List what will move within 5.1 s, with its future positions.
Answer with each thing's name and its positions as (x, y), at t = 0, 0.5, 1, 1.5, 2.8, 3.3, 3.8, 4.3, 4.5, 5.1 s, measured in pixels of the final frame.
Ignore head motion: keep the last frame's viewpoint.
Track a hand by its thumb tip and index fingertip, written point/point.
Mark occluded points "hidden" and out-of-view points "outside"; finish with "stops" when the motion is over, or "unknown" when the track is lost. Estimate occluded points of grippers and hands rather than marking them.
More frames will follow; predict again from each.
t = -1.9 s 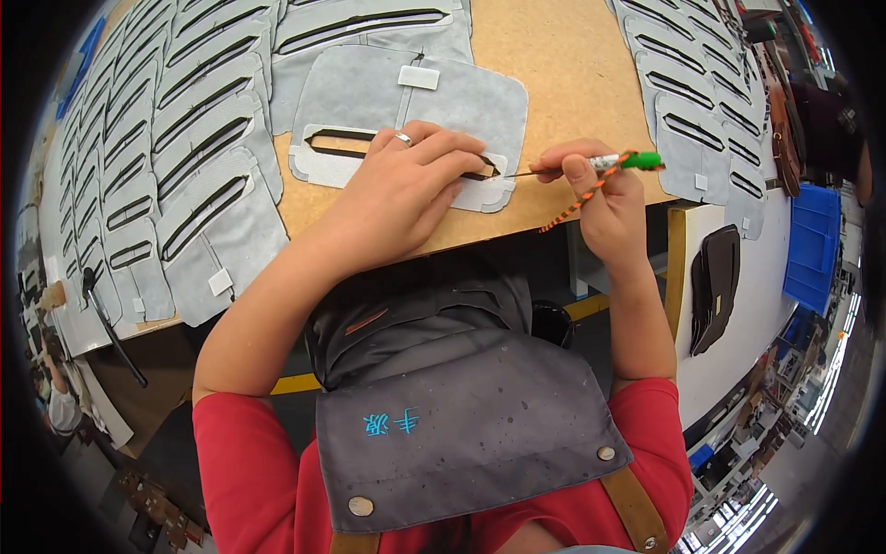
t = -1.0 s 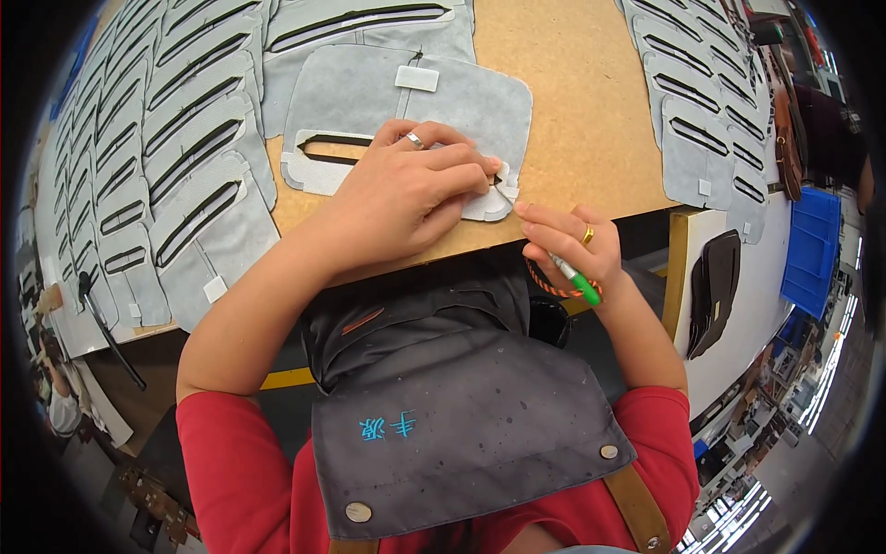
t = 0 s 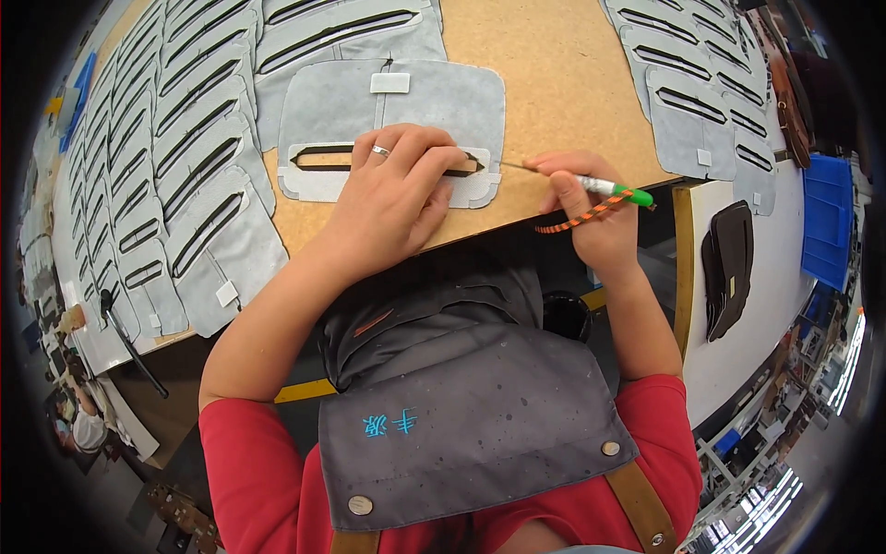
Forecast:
green-handled awl with orange cord: (595, 184) (579, 185) (539, 219) (537, 202) (594, 119) (594, 115) (595, 152) (780, 359) (767, 361) (685, 286)
slotted black leather panel with grey backing: (392, 130) (394, 132) (397, 132) (397, 132) (439, 138) (451, 138) (443, 141) (759, 271) (734, 268) (734, 268)
left hand: (434, 189)/(466, 161) (439, 201)/(472, 181) (447, 204)/(463, 187) (442, 203)/(479, 174) (324, 104)/(332, 82) (331, 104)/(334, 77) (327, 99)/(331, 73) (310, 105)/(320, 85) (315, 103)/(326, 82) outside
right hand: (544, 178)/(536, 170) (532, 177)/(526, 172) (507, 199)/(502, 179) (515, 189)/(500, 174) (557, 85)/(551, 93) (564, 86)/(555, 98) (572, 118)/(570, 108) (791, 335)/(793, 325) (778, 341)/(780, 337) (680, 252)/(683, 238)

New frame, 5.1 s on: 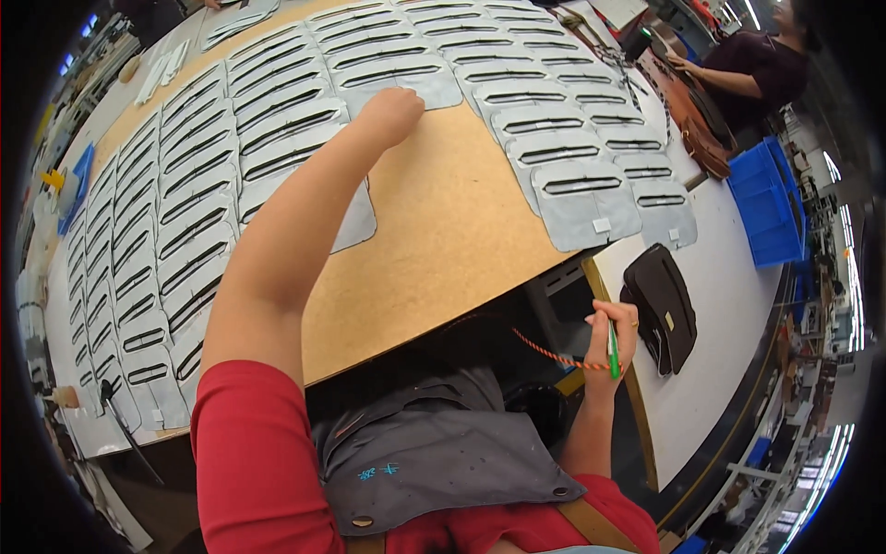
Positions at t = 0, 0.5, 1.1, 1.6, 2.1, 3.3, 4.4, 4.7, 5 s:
green-handled awl with orange cord: (611, 339) (600, 323) (515, 258) (453, 233) (467, 285) (487, 296) (473, 255) (488, 258) (490, 252)
slotted black leather panel with grey backing: (399, 84) (418, 23) (342, 313) stops
left hand: (402, 118)/(406, 114) (388, 53)/(388, 31) (366, 378)/(377, 364) (385, 315)/(397, 299) (382, 317)/(399, 300) (388, 315)/(402, 292) (387, 321)/(408, 291) (388, 321)/(408, 288) (378, 308)/(385, 274)
right hand: (598, 314)/(597, 301) (585, 306)/(589, 283) (486, 256)/(471, 260) (429, 241)/(427, 253) (429, 295)/(433, 291) (448, 298)/(447, 290) (438, 267)/(439, 270) (455, 261)/(452, 270) (457, 256)/(453, 262)

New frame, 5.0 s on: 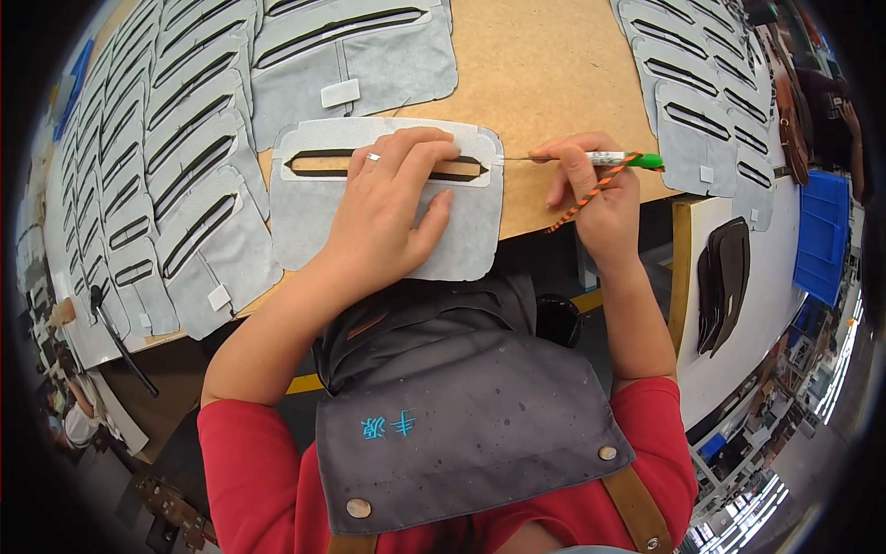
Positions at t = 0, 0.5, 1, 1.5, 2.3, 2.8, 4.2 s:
green-handled awl with orange cord: (604, 158) (597, 158) (689, 212) (635, 200) (593, 221) (604, 272) (598, 242)
slotted black leather panel with grey backing: (388, 198) (388, 197) (433, 156) (431, 136) stops
left hand: (434, 191)/(454, 148) (434, 198)/(460, 179) (404, 102)/(389, 106) (388, 230)/(395, 238) (473, 222)/(490, 209) (464, 213)/(486, 204) (472, 225)/(510, 198)
right hand: (562, 149)/(549, 155) (555, 146)/(537, 153) (667, 189)/(659, 153) (601, 183)/(577, 173) (553, 204)/(544, 209) (570, 255)/(567, 237) (559, 223)/(555, 210)

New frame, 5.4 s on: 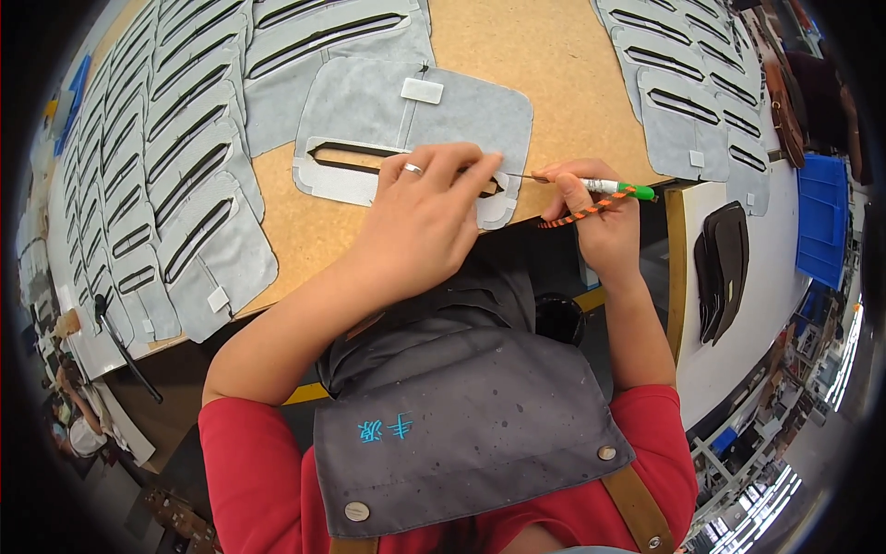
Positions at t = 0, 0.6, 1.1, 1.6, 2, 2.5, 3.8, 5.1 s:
green-handled awl with orange cord: (599, 186) (587, 162) (575, 233) (595, 258) (506, 228) (514, 224) (585, 143) (744, 353)
slotted black leather panel with grey backing: (413, 141) (416, 142) (415, 143) (418, 132) (413, 125) (415, 122) (427, 141) (729, 273)
left hand: (458, 207)/(496, 165) (451, 221)/(482, 202) (456, 221)/(474, 206) (456, 201)/(491, 185) (459, 204)/(487, 187) (454, 198)/(490, 179) (314, 98)/(320, 54) (286, 87)/(302, 60)
right hand: (564, 173)/(551, 178) (553, 161)/(538, 172) (528, 225)/(530, 216) (564, 220)/(565, 205) (488, 206)/(496, 193) (494, 202)/(505, 179) (554, 103)/(545, 117) (754, 334)/(756, 330)

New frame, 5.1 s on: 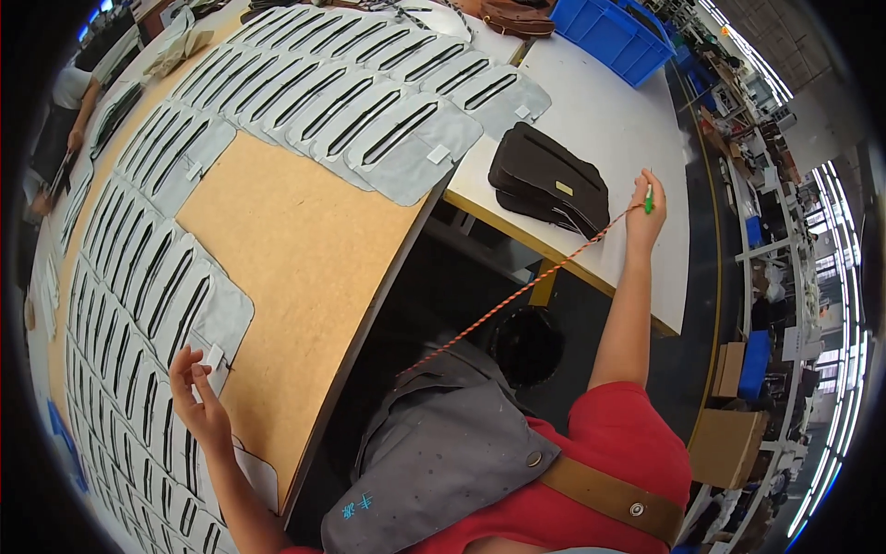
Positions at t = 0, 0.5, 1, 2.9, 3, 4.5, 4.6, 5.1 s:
green-handled awl with orange cord: (649, 194) (469, 233) (346, 256) (338, 437) (354, 458) (338, 233) (328, 232) (398, 321)
slotted black leather panel with grey backing: (187, 158) (187, 158) (187, 158) (282, 265) (281, 267) (279, 354) stops
right hand: (638, 175)/(638, 170) (441, 210)/(435, 196) (321, 253)/(316, 244) (321, 417)/(290, 413) (327, 454)/(297, 456) (320, 246)/(331, 265) (309, 253)/(324, 265) (369, 331)/(367, 318)

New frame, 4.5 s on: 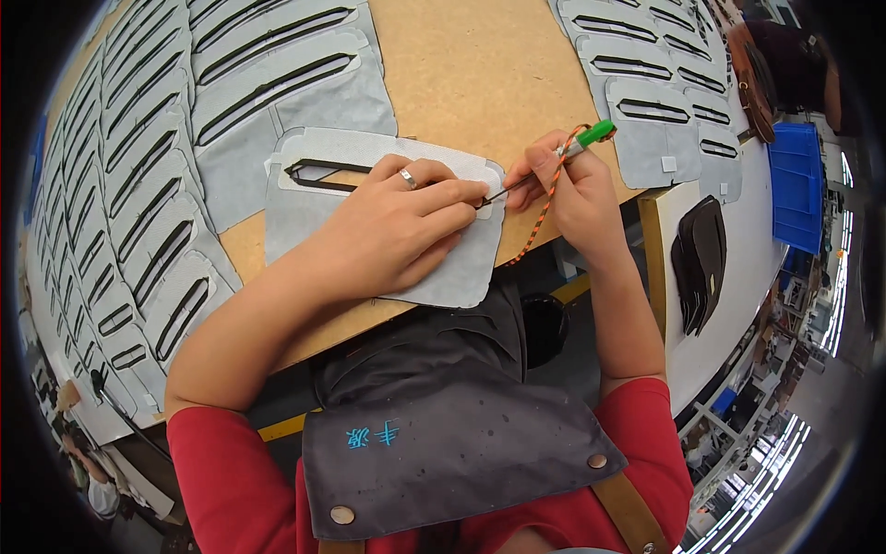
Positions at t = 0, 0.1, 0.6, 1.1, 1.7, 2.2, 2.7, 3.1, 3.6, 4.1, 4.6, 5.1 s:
green-handled awl with orange cord: (568, 151) (559, 139) (544, 281) (590, 265) (570, 252) (559, 238) (563, 253) (585, 214) (571, 232) (548, 242) (612, 194) (585, 177)
left hand: (444, 236)/(467, 216) (445, 236)/(467, 219) (445, 227)/(459, 218) (444, 214)/(464, 200) (450, 246)/(473, 230) (452, 234)/(478, 205) (448, 241)/(478, 205) (449, 235)/(479, 200) (452, 230)/(472, 200) (447, 234)/(479, 205) (440, 228)/(478, 189) (432, 219)/(457, 207)
right hand: (539, 143)/(524, 168) (520, 139)/(518, 161) (503, 263)/(515, 251) (554, 251)/(548, 231) (539, 237)/(530, 228) (512, 227)/(519, 216) (516, 236)/(523, 226) (549, 201)/(537, 198) (536, 211)/(531, 204) (504, 224)/(517, 215) (588, 178)/(563, 178) (552, 171)/(533, 179)

